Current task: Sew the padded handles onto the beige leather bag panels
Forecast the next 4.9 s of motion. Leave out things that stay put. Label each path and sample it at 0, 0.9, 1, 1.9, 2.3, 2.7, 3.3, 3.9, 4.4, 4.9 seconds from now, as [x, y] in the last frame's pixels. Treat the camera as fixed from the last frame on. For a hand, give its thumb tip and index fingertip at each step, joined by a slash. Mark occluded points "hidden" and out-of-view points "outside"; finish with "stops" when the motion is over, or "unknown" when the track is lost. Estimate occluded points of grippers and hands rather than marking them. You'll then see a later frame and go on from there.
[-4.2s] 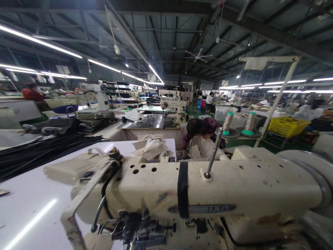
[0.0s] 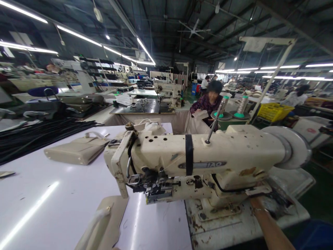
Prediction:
metal bobbin case with bobbin: hidden hidden hidden outside [171, 249] outside outside outside outside outside

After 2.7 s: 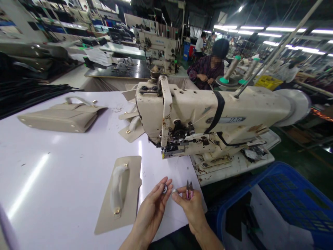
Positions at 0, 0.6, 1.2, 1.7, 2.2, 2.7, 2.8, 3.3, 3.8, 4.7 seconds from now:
pink thread snips: [189, 191] [187, 192] [185, 191] [188, 188] [194, 183] [184, 179] [182, 179] [179, 168] stops
metal bobbin case with bobbin: [166, 189] [170, 192] [170, 195] [169, 189] [169, 191] [171, 198] [171, 198] [163, 195] [166, 196] hidden
left hand: [164, 186]/[166, 179] [166, 183]/[173, 180] [166, 188]/[177, 187] [169, 191]/[170, 188] [167, 190]/[168, 190] [172, 199]/[173, 194] [172, 200]/[173, 195] [164, 197]/[165, 192] [166, 200]/[167, 193] [162, 198]/[162, 189]
right hand: [172, 193]/[174, 195] [167, 199]/[171, 197] [164, 201]/[170, 196] [169, 193]/[173, 191] [175, 186]/[179, 188] [169, 186]/[173, 189] [167, 185]/[172, 188] [177, 171]/[177, 162] [156, 202]/[157, 170] [170, 147]/[169, 149]

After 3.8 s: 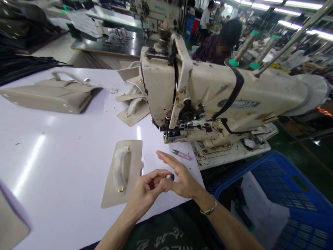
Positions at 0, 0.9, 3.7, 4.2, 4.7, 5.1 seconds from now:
thin sewing thread: hidden hidden [166, 142] [168, 143] [168, 153] [165, 150]
left hand: [170, 181]/[170, 176] [165, 180]/[164, 172] [162, 144]/[163, 146] [165, 145]/[165, 147] [164, 163]/[164, 166] [158, 165]/[159, 166]
right hand: [161, 183]/[160, 153] [172, 132]/[172, 134] unknown

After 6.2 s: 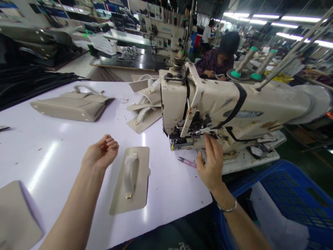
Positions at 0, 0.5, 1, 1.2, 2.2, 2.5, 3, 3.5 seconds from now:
beige leather panel with padded handle: [131, 179] [132, 180] [153, 176] [154, 178] [124, 241] [131, 235] [150, 215] [152, 207]
thin sewing thread: [136, 142] hidden hidden hidden hidden [165, 145] [150, 140] hidden
left hand: [112, 138]/[108, 138] [137, 168]/[131, 171] [141, 168]/[143, 177] [123, 165]/[141, 167] unknown
right hand: [200, 155]/[201, 138] [192, 152]/[191, 136] [160, 173]/[159, 171] [161, 175]/[160, 174] outside [151, 240]/[146, 232] [160, 218]/[157, 211] [162, 211]/[160, 203]

